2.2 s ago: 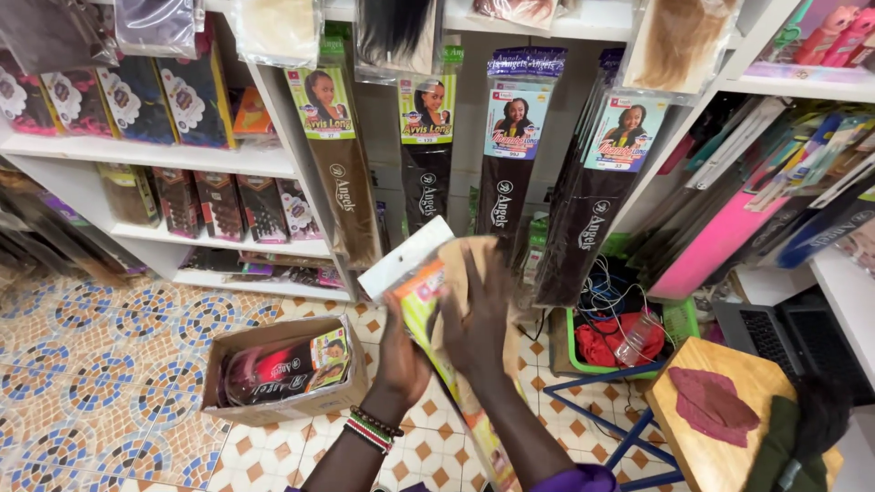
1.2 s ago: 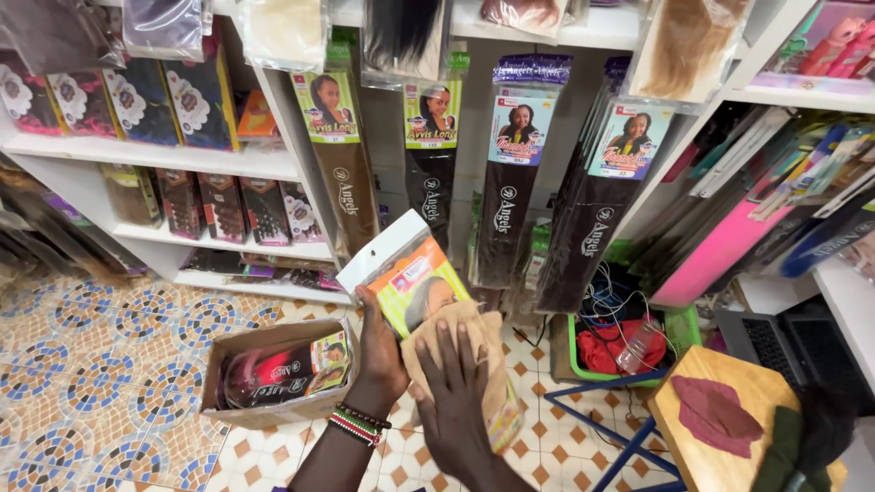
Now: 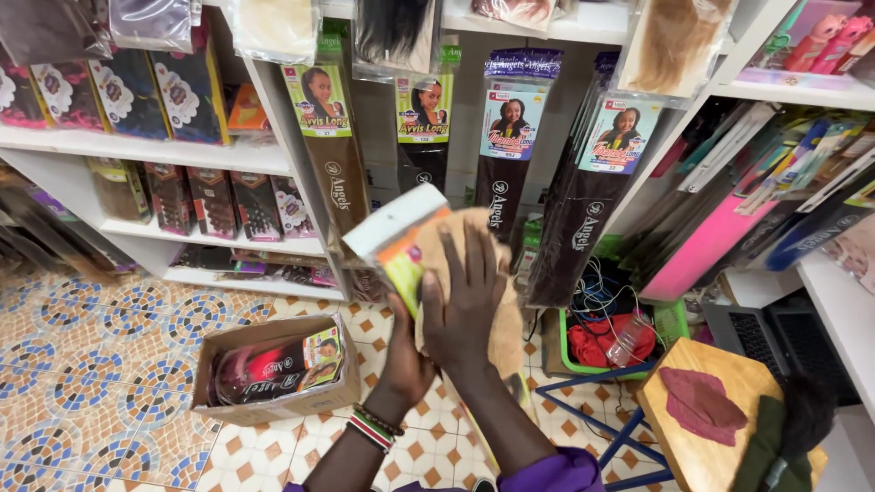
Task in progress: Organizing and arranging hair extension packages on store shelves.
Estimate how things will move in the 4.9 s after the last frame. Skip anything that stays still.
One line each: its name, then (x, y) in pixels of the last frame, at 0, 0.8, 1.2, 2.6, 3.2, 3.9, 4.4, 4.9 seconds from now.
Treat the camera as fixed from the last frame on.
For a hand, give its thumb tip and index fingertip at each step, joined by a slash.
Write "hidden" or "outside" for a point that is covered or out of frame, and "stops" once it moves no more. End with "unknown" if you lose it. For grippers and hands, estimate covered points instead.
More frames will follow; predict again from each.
pink ombre hair extension package: (444, 328) (443, 326) (433, 306) (416, 277) (398, 269) (426, 259) (420, 277) (413, 276)
tan wiping cloth: (472, 280) (443, 299) (446, 320) (450, 305) (426, 330) (436, 320) (428, 338) (453, 337)
left hand: (389, 299)/(429, 275) (396, 311)/(436, 295) (384, 296)/(440, 285) (391, 298)/(443, 277) (358, 279)/(421, 265) (403, 303)/(434, 288) (387, 291)/(428, 282) (377, 279)/(418, 265)
right hand: (427, 279)/(440, 239) (400, 335)/(400, 287) (389, 360)/(380, 314) (449, 285)/(479, 250) (395, 360)/(391, 312) (410, 322)/(418, 276) (410, 372)/(413, 323) (444, 333)/(473, 286)

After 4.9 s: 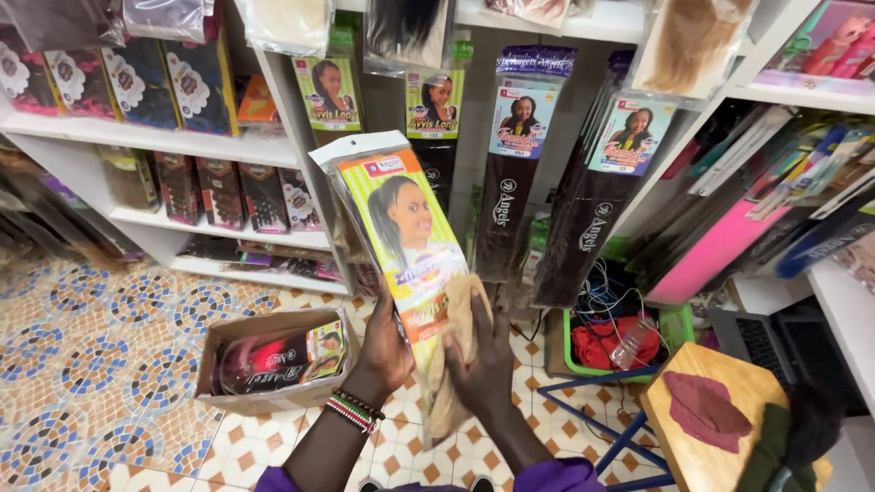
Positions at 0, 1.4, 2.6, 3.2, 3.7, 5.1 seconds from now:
pink ombre hair extension package: (417, 280) (445, 353) (433, 326) (439, 342) (444, 355) (448, 312)
tan wiping cloth: (455, 342) (453, 292) (426, 340) (480, 345) (489, 343) (479, 313)
left hand: (381, 282)/(422, 269) (421, 307)/(453, 299) (386, 307)/(423, 291) (399, 323)/(410, 309) (447, 337)/(464, 300) (411, 294)/(452, 279)
right hand: (447, 337)/(476, 291) (445, 248)/(448, 247) (406, 336)/(412, 294) (481, 301)/(468, 305) (477, 306)/(475, 301) (494, 306)/(491, 282)

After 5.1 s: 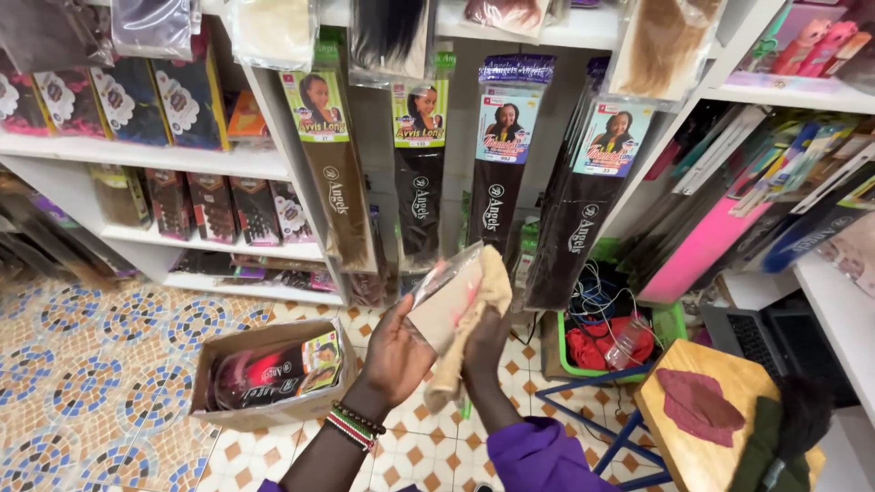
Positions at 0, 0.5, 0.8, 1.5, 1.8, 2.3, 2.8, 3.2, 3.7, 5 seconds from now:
pink ombre hair extension package: (444, 312) (422, 306) (420, 305) (436, 320) (430, 311) (412, 294) (413, 293) (429, 311) (429, 310) (430, 282)
tan wiping cloth: (476, 312) (441, 333) (457, 297) (429, 299) (472, 332) (443, 321) (426, 307) (452, 277) (465, 275) (433, 255)
left hand: (406, 294)/(447, 278) (398, 296)/(435, 291) (397, 294)/(436, 280) (398, 305)/(439, 291) (381, 275)/(436, 267) (385, 306)/(421, 281) (378, 289)/(435, 277) (404, 303)/(439, 287) (398, 289)/(437, 271) (406, 312)/(436, 297)
right hand: (490, 304)/(487, 281) (445, 337)/(462, 308) (463, 290)/(478, 251) (424, 333)/(424, 285) (475, 327)/(482, 287) (448, 319)/(451, 289) (410, 343)/(410, 294) (421, 273)/(428, 226) (443, 258)/(465, 220) (407, 301)/(413, 248)

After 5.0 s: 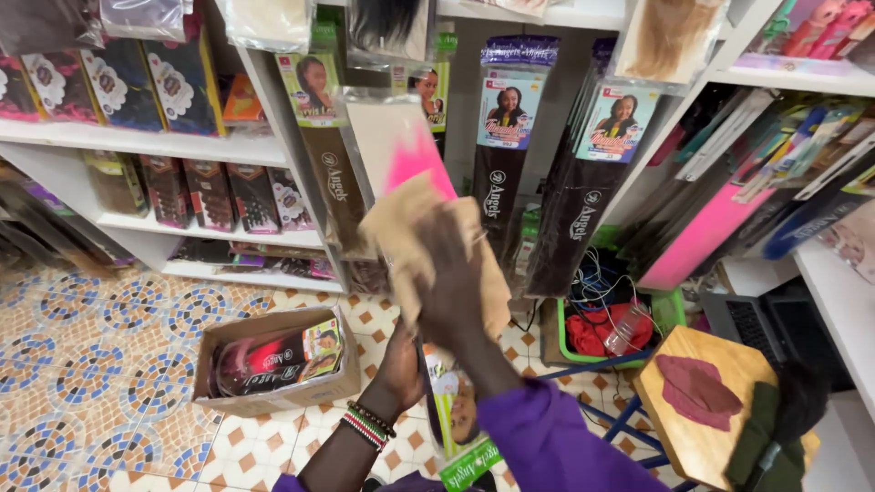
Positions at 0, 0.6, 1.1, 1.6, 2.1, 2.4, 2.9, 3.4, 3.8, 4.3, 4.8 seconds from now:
pink ombre hair extension package: (431, 280) (419, 286) (419, 300) (413, 220) (414, 220) (404, 217) (418, 243) (387, 241) (462, 276) (563, 332) (611, 396)
tan wiping cloth: (435, 253) (450, 258) (419, 276) (466, 280) (446, 267) (394, 311) (408, 307) (470, 285) (540, 336) (626, 379) (691, 407)
left hand: (406, 311)/(437, 296) (400, 301)/(443, 292) (391, 302)/(431, 292) (420, 315)/(443, 294) (399, 312)/(427, 313) (395, 306)/(431, 295) (415, 318)/(418, 294) (433, 318)/(443, 297) (492, 365)/(509, 350) (585, 402)/(591, 395) (628, 421)/(631, 422)
right hand: (407, 299)/(414, 246) (439, 275)/(449, 234) (421, 302)/(428, 262) (471, 285)/(474, 273) (443, 300)/(457, 271) (393, 335)/(394, 288) (403, 329)/(404, 288) (474, 308)/(492, 289) (545, 348)/(539, 347) (625, 390)/(632, 391) (668, 426)/(695, 411)

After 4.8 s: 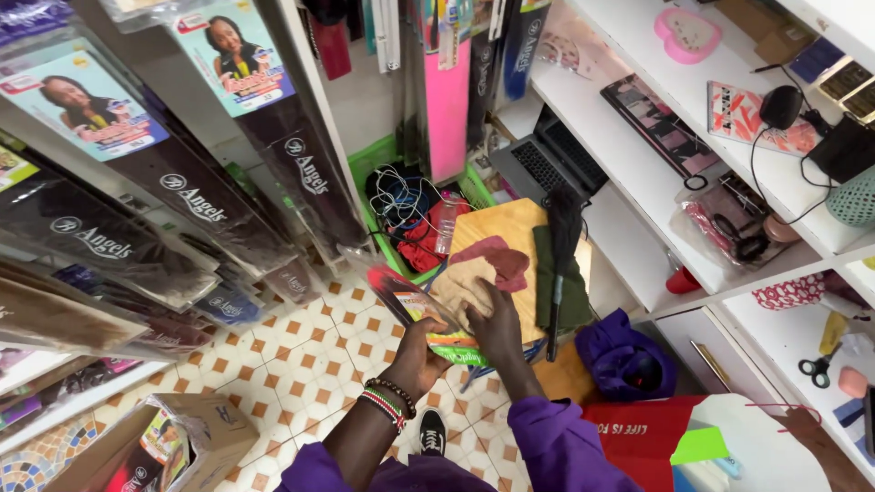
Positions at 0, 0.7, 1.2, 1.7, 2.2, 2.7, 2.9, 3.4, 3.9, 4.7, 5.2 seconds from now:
pink ombre hair extension package: (417, 312) (450, 304) (394, 287) (325, 309) (115, 353) outside outside outside hidden hidden hidden
tan wiping cloth: (462, 287) (519, 278) (493, 278) (493, 278) (493, 278) hidden hidden hidden hidden hidden hidden
left hand: (438, 323)/(445, 320) (448, 294)/(457, 294) (409, 291)/(416, 292) (314, 283)/(304, 250) (19, 264)/(29, 256) outside outside unknown
right hand: (467, 307)/(481, 279) (511, 286)/(500, 288) (434, 280)/(427, 266) (318, 292)/(317, 280) (101, 256)/(109, 246) outside outside unknown

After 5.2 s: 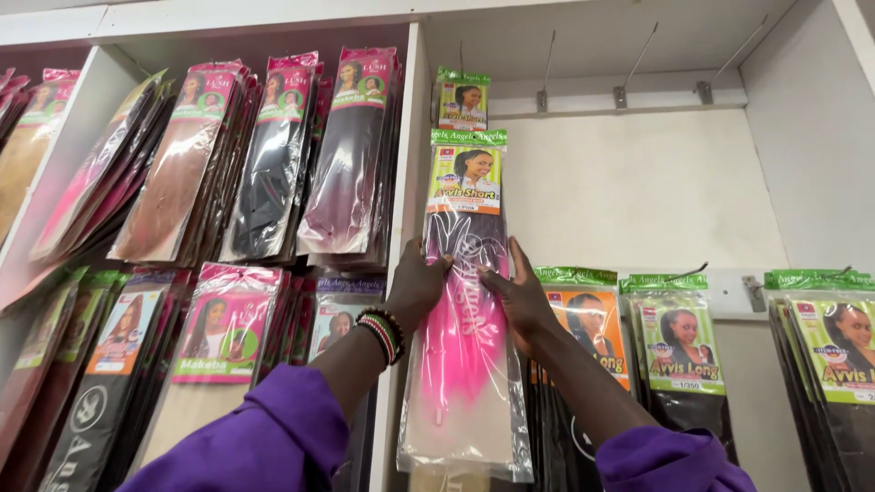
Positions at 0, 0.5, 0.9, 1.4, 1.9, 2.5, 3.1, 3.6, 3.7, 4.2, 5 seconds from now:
pink ombre hair extension package: (465, 287) (462, 232) (456, 199) (454, 188) (454, 193) (454, 184) (453, 176) (453, 173) (453, 172) (453, 164) (454, 176)
left hand: (450, 257)/(424, 238) (444, 213)/(419, 186) (444, 191)/(435, 171) (442, 181)/(440, 172) (441, 183)/(438, 172) (443, 174)/(434, 159) (441, 167)/(441, 168) (436, 158)/(435, 157) (435, 158)/(436, 165) (431, 145)/(433, 158) (433, 162)/(429, 150)
right hand: (483, 268)/(505, 240) (475, 225)/(491, 193) (470, 193)/(480, 165) (467, 181)/(473, 155) (466, 183)/(468, 159) (466, 172)/(470, 150) (466, 167)/(470, 145) (468, 161)/(471, 144) (468, 160)/(469, 143) (467, 149)/(471, 137) (468, 165)/(470, 145)

